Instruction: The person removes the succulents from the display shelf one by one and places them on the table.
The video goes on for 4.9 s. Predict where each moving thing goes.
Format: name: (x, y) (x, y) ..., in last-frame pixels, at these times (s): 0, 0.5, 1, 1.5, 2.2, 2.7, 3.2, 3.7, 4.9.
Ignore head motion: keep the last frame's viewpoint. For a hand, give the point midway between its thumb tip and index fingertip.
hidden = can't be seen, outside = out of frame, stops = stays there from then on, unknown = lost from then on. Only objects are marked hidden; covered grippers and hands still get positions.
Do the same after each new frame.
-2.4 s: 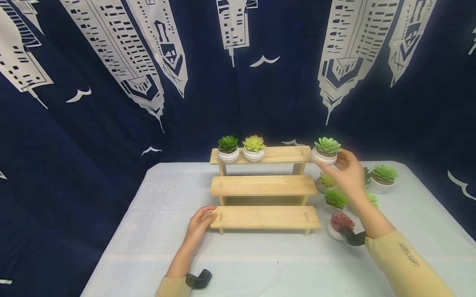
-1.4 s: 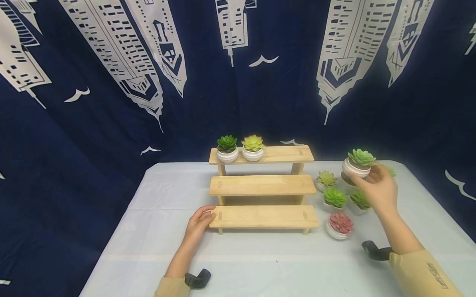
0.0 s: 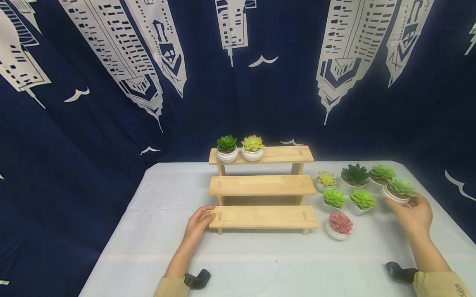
pale green succulent in white pot: (398, 191) (396, 197) (393, 199) (389, 198) stops
right hand: (406, 195) (405, 202) (402, 204) (399, 203) (407, 190) (398, 178) (374, 161) (342, 152) (285, 150)

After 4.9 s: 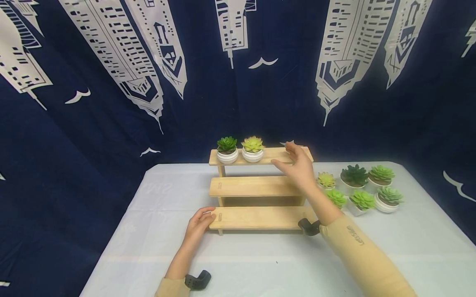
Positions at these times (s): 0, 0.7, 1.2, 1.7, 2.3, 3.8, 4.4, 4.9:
yellow-green succulent in white pot: (252, 149) (252, 149) (253, 149) (256, 153) (277, 162) (335, 183) (352, 198) (362, 205)
right hand: (285, 151) (265, 152) (259, 149) (263, 153) (284, 163) (343, 183) (359, 197) (369, 205)

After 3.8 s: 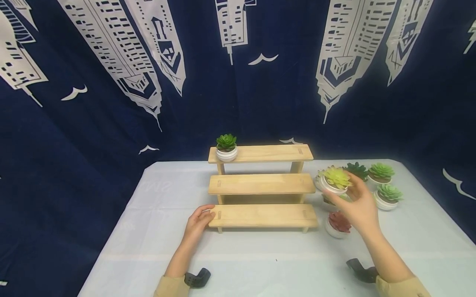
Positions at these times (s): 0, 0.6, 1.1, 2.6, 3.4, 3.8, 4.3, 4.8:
yellow-green succulent in white pot: (335, 181) (352, 196) (362, 204) (373, 225) (371, 226) stops
right hand: (343, 181) (359, 195) (369, 203) (381, 224) (383, 216) (384, 207) (374, 192) (352, 174)

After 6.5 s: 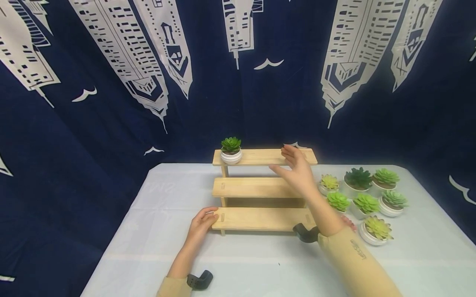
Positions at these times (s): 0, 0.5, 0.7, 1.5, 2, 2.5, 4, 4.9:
deep green succulent in white pot: (231, 151) (231, 151) (231, 151) (231, 151) (231, 150) (238, 150) (295, 156) (332, 163)
right hand: (284, 155) (268, 152) (261, 152) (244, 149) (239, 151) (244, 154) (299, 159) (336, 165)

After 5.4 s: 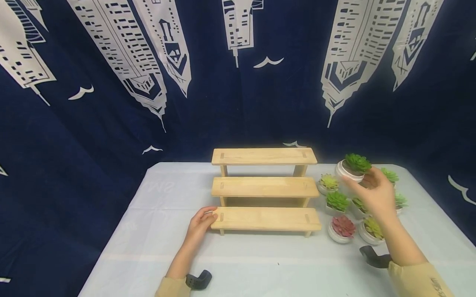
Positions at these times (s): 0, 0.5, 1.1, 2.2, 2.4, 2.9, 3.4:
deep green succulent in white pot: (353, 168) (368, 180) (390, 195) (412, 221) (412, 223) (410, 227) (407, 228)
right hand: (358, 172) (373, 183) (397, 199) (420, 225) (420, 227) (418, 230) (416, 231)

